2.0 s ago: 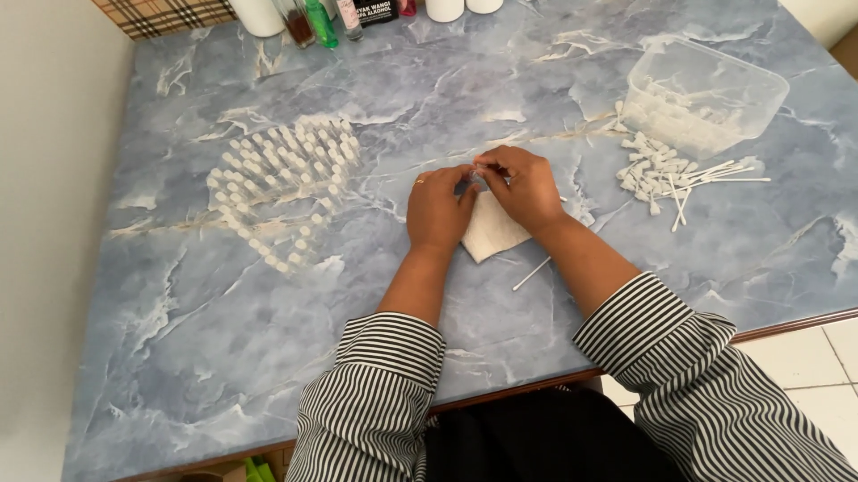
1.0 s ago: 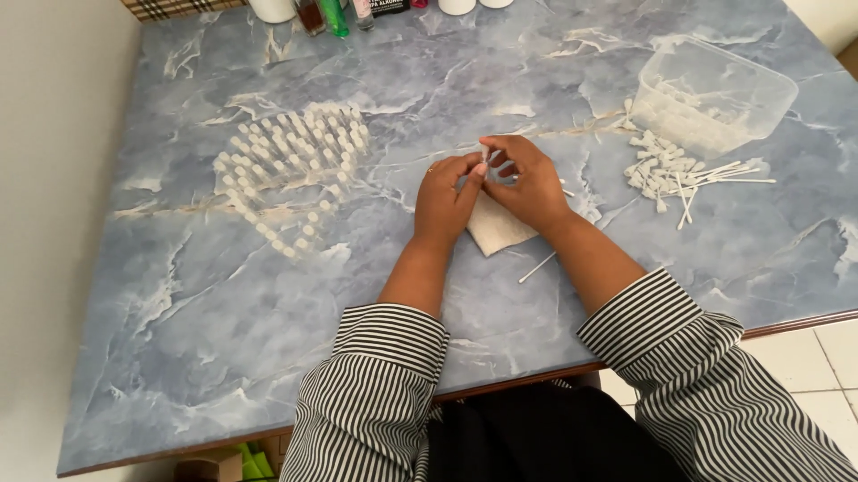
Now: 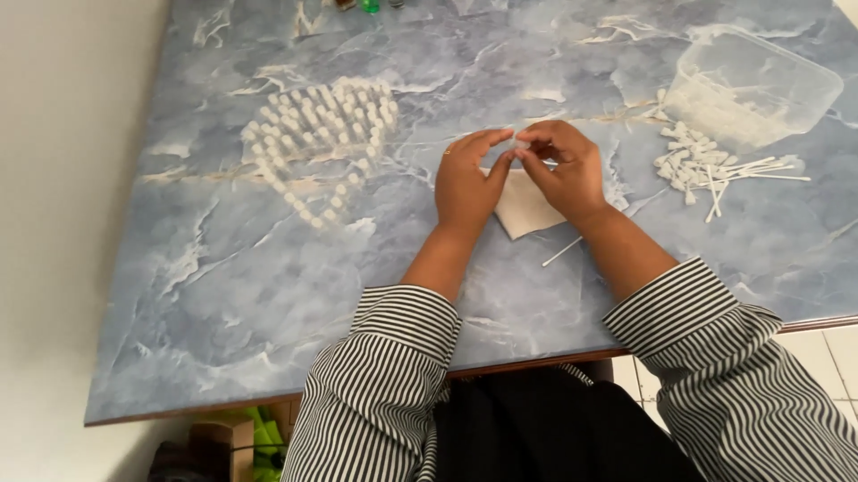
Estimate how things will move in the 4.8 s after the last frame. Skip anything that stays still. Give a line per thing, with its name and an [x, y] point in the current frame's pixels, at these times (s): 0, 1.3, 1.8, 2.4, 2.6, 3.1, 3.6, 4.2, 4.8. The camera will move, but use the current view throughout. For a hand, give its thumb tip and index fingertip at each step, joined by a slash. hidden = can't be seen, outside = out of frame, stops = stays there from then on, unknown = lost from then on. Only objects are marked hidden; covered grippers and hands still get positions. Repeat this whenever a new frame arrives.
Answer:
small clear vial with white cap: [517, 143] [291, 151] [295, 152] [294, 149] [287, 152] hidden hidden hidden hidden
left hand: [513, 154]/[511, 133] [283, 163]/[275, 143] [281, 163]/[273, 142] [282, 160]/[274, 139] [259, 157]/[263, 142] [363, 183]/[381, 187] [502, 186]/[493, 153] [498, 187]/[491, 160] [496, 191]/[490, 161]
right hand: [516, 150]/[520, 135] [298, 156]/[289, 147] [303, 154]/[300, 149] [299, 153]/[294, 144] [300, 148]/[293, 141] [468, 145]/[471, 134] [503, 162]/[504, 154] [497, 167]/[496, 161] [492, 172]/[493, 166]

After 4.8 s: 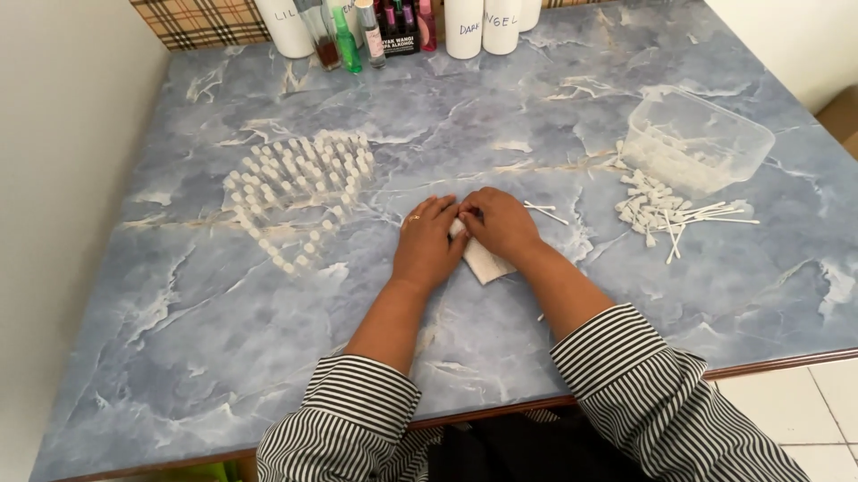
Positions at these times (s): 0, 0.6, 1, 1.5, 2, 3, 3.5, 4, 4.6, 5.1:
small clear vial with thin stem: hidden hidden hidden hidden hidden [693, 128] [656, 112] [490, 180] [450, 202] [451, 200]
cream wiping cloth: [485, 256] [489, 239] stops
left hand: [465, 237]/[460, 208] [488, 213]/[482, 174] [602, 162]/[614, 133] [664, 142]/[664, 150] [660, 139]/[660, 150] [687, 134]/[689, 126] [662, 112]/[670, 95] [501, 180]/[497, 157] [459, 204]/[457, 182] [457, 205]/[454, 177]
right hand: [462, 218]/[464, 212] [499, 176]/[496, 168] [668, 122]/[671, 115] [685, 143]/[690, 139] [679, 152]/[675, 159] [692, 141]/[698, 134] [673, 113]/[670, 102] [508, 165]/[504, 164] [468, 202]/[458, 185] [468, 202]/[460, 183]

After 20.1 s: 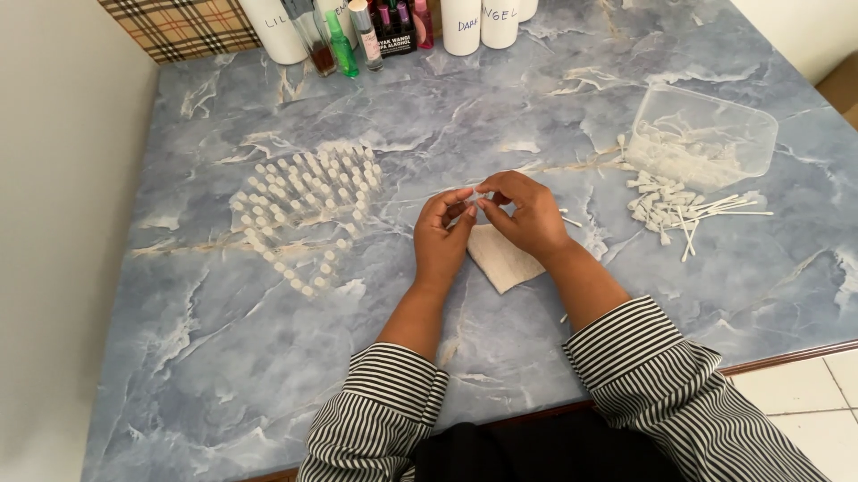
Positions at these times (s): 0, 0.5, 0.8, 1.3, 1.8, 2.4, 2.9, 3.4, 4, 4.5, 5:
cream wiping cloth: [504, 258] [504, 258] [504, 258] [504, 258] [504, 258] [504, 258] [504, 258] [504, 258] [507, 260] [512, 228] [491, 211]
right hand: [480, 200]/[479, 189] [482, 201]/[478, 187] [478, 198]/[479, 180] [477, 201]/[481, 190] [479, 209]/[474, 183] [480, 212]/[472, 187] [481, 212]/[474, 187] [481, 210]/[476, 186] [478, 229]/[486, 215] [501, 203]/[505, 200] [482, 205]/[481, 189]

